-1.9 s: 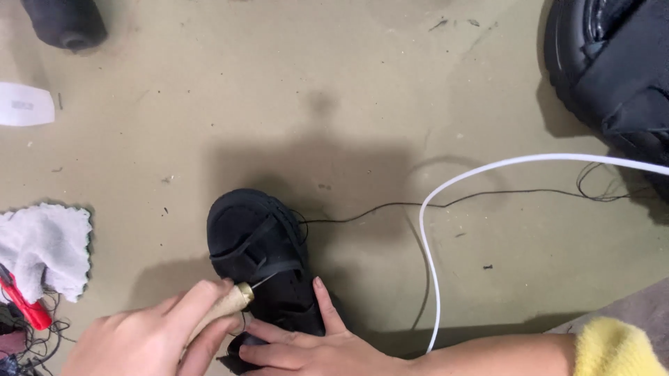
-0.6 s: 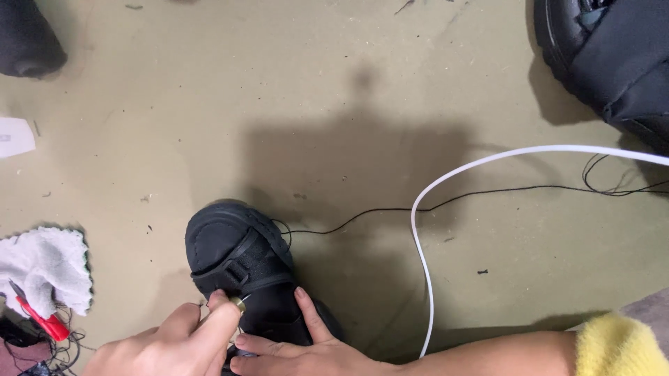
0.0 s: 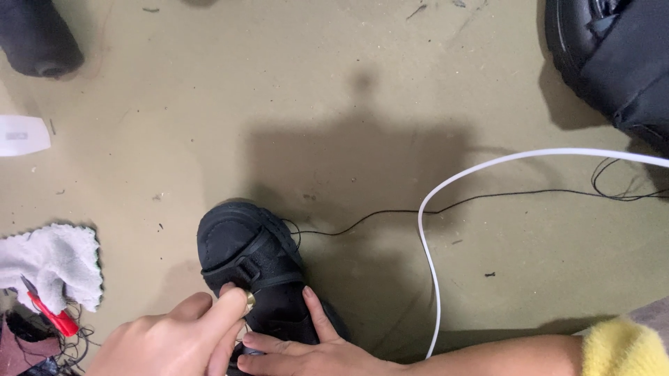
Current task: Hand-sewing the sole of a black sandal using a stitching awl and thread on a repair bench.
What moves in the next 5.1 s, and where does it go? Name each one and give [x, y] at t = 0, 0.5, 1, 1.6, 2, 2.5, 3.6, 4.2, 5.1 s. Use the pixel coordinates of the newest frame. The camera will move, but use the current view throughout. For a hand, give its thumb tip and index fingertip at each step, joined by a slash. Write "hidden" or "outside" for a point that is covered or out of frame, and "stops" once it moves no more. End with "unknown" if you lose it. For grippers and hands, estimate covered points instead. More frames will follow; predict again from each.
black strap sandal: [263, 284] [265, 285] [222, 342] outside outside outside outside outside [263, 367]
wooden-handled stitching awl: [245, 303] [247, 303] [189, 360] outside outside [227, 371] [247, 345] outside [230, 373]
left hand: [236, 330]/[227, 303] [241, 329]/[232, 302] [206, 366]/[194, 344] outside outside outside/[215, 358] [264, 349]/[241, 342] outside/[233, 370] outside/[241, 360]
right hand: outside/[246, 362] outside/[247, 365] outside outside outside outside/[214, 360] outside outside/[201, 308] outside/[234, 297]

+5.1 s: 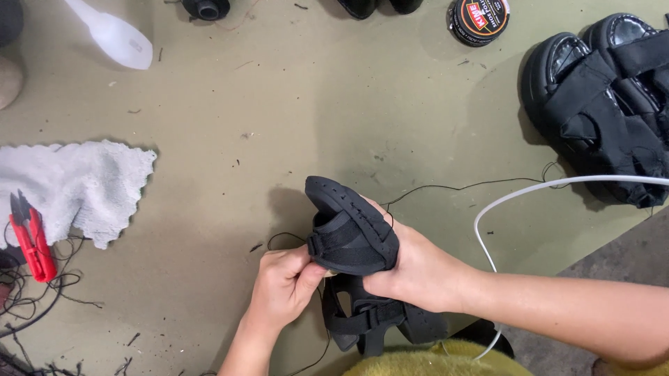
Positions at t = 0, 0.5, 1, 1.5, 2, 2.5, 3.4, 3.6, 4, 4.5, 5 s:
black strap sandal: [366, 261] [361, 258] [360, 254] [365, 263] [386, 256] [369, 268] [354, 256] [355, 245] [349, 243] [351, 264] [355, 237]
wooden-handled stitching awl: [327, 274] [324, 273] [322, 271] [320, 291] [338, 264] [332, 280] hidden hidden hidden [311, 292] [300, 257]
left hand: [319, 265]/[324, 274] [323, 264]/[312, 276] [315, 260]/[323, 275] [321, 267]/[321, 311] [339, 266]/[334, 278] [325, 275]/[330, 291] [327, 276]/[334, 285] [336, 267]/[326, 279] [332, 264]/[330, 278] [314, 300]/[310, 309] [311, 280]/[275, 280]
right hand: [368, 277]/[341, 207] [360, 277]/[333, 200] [365, 271]/[336, 181] [385, 282]/[334, 191] [392, 272]/[370, 237] [384, 282]/[331, 205] [361, 266]/[342, 188] [352, 255]/[342, 183] [344, 257]/[331, 181] [361, 282]/[354, 253] [390, 308]/[398, 212]

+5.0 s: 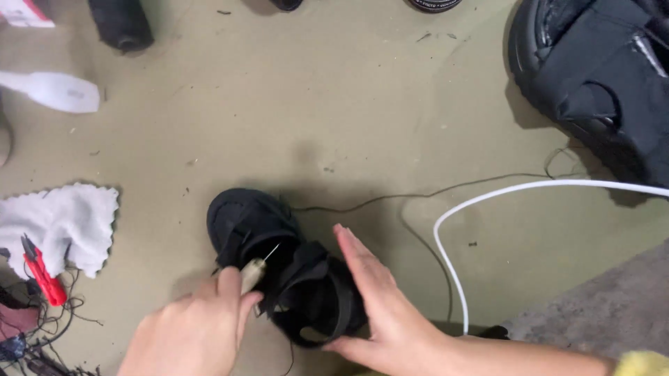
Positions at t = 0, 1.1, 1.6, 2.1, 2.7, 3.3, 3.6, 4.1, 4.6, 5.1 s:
black strap sandal: [287, 266] [278, 248] [254, 269] [258, 257] [245, 264] [256, 256] stops
wooden-handled stitching awl: [251, 276] [264, 282] [208, 289] [220, 280] [211, 286] [221, 280] stops
black sewing thread: [387, 196] [387, 196] [387, 196] [342, 203] [334, 178] [259, 178] [268, 198] [252, 217] [235, 163] [259, 207]
left hand: [259, 300]/[221, 301] [270, 288]/[237, 294] [215, 300]/[221, 279] [221, 292]/[230, 276] [204, 301]/[227, 278] [229, 284]/[215, 289] [230, 278]/[207, 293] [232, 282]/[212, 290] stops
right hand: [323, 345]/[340, 237] [323, 295]/[300, 269] [525, 328]/[503, 294] [364, 149]/[346, 117] [343, 184]/[343, 185] [224, 120]/[244, 122] [224, 154]/[238, 158] [218, 240]/[204, 207] [156, 85]/[161, 20] [234, 239]/[224, 223]

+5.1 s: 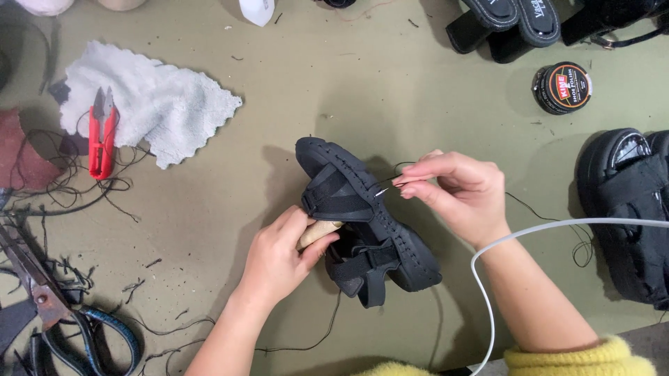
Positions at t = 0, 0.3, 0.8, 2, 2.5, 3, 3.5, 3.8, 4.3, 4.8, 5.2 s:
black strap sandal: [366, 220] [367, 221] [368, 221] [372, 178] [374, 174] [376, 176] [373, 178] [375, 175] [378, 178] [378, 179] [382, 182]
wooden-handled stitching awl: [320, 231] [321, 230] [322, 230] [360, 205] [361, 204] [360, 206] [349, 213] [358, 220] [358, 230] [333, 266] [329, 263]
black sewing thread: [393, 180] [392, 181] [390, 180] [395, 133] [396, 130] [393, 134] [409, 124] [399, 128] [399, 129] [317, 215] [315, 213]
left hand: [331, 237]/[309, 234] [332, 237]/[311, 235] [333, 237]/[309, 235] [365, 213]/[353, 223] [353, 204]/[357, 228] [356, 218]/[351, 236] [354, 229]/[336, 234] [346, 223]/[358, 247] [347, 229]/[360, 252] [336, 282]/[327, 296] [331, 276]/[320, 297]
right hand: [402, 191]/[406, 174] [400, 188]/[400, 174] [394, 191]/[395, 182] [393, 185]/[410, 156] [397, 173]/[409, 160] [399, 173]/[408, 161] [398, 175]/[403, 162] [395, 173]/[404, 156] [394, 174]/[406, 154] [396, 176]/[409, 155] [397, 179]/[412, 156]

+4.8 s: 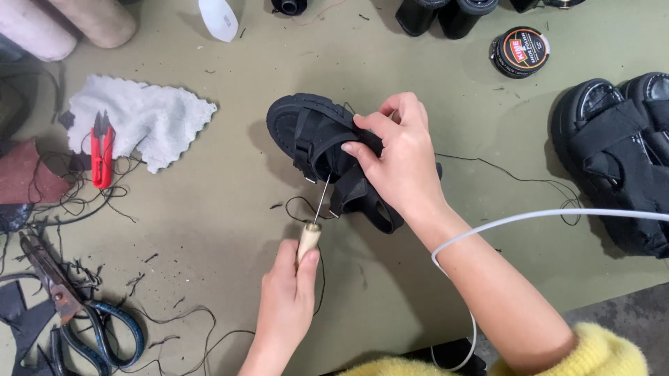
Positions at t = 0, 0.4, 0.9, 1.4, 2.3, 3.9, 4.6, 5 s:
black strap sandal: [332, 148] [334, 150] [330, 156] [330, 157] [330, 156] [333, 162] [344, 158] [342, 154]
wooden-handled stitching awl: [308, 240] [302, 236] [303, 218] [307, 223] [306, 222] hidden [264, 110] [260, 109]
black sewing thread: [301, 204] [297, 202] [295, 200] [295, 200] [296, 199] [260, 262] [355, 123] [365, 103]
left hand: [311, 254]/[305, 270] [304, 247]/[297, 270] [307, 227]/[300, 246] [313, 229]/[301, 248] [310, 229]/[296, 247] outside [291, 116]/[282, 92] [288, 112]/[282, 94]
right hand: [348, 144]/[357, 122] [348, 145]/[356, 122] [345, 153]/[354, 129] [347, 155]/[353, 129] [348, 155]/[354, 130] [369, 143]/[355, 128] [359, 120]/[360, 129] [389, 90]/[388, 80]

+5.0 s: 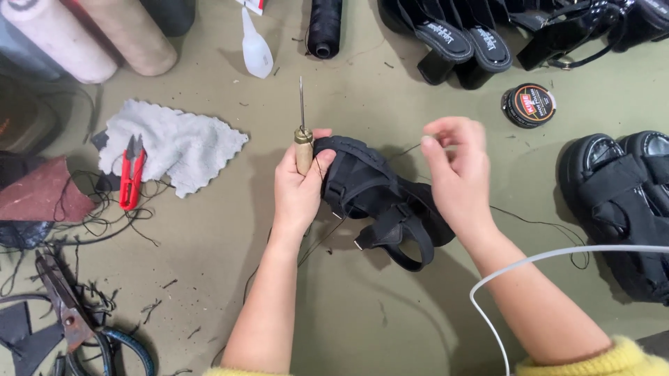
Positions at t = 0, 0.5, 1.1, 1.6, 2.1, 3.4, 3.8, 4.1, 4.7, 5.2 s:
black strap sandal: [378, 194] [381, 192] [380, 191] [393, 195] [397, 193] [403, 199] [404, 200] [405, 202] [387, 198] [378, 194]
wooden-handled stitching awl: [304, 148] [309, 148] [310, 146] [321, 151] [321, 148] [319, 153] [316, 154] [318, 155] [315, 163] [359, 235]
black sewing thread: [406, 150] [398, 151] [400, 143] [396, 122] [414, 113] [494, 181] [509, 216] [516, 233] [528, 234] [528, 234]
left hand: [331, 153]/[325, 135] [335, 152]/[330, 136] [337, 149]/[331, 134] [348, 156]/[342, 142] [351, 152]/[345, 137] [348, 154]/[346, 142] [345, 156]/[344, 142] [347, 157]/[344, 141] [338, 160]/[317, 138] [377, 240]/[383, 226]
right hand: [429, 140]/[429, 132] [400, 169]/[391, 176] [395, 158]/[393, 160] [398, 129]/[401, 139] [423, 117]/[419, 123] outside unknown

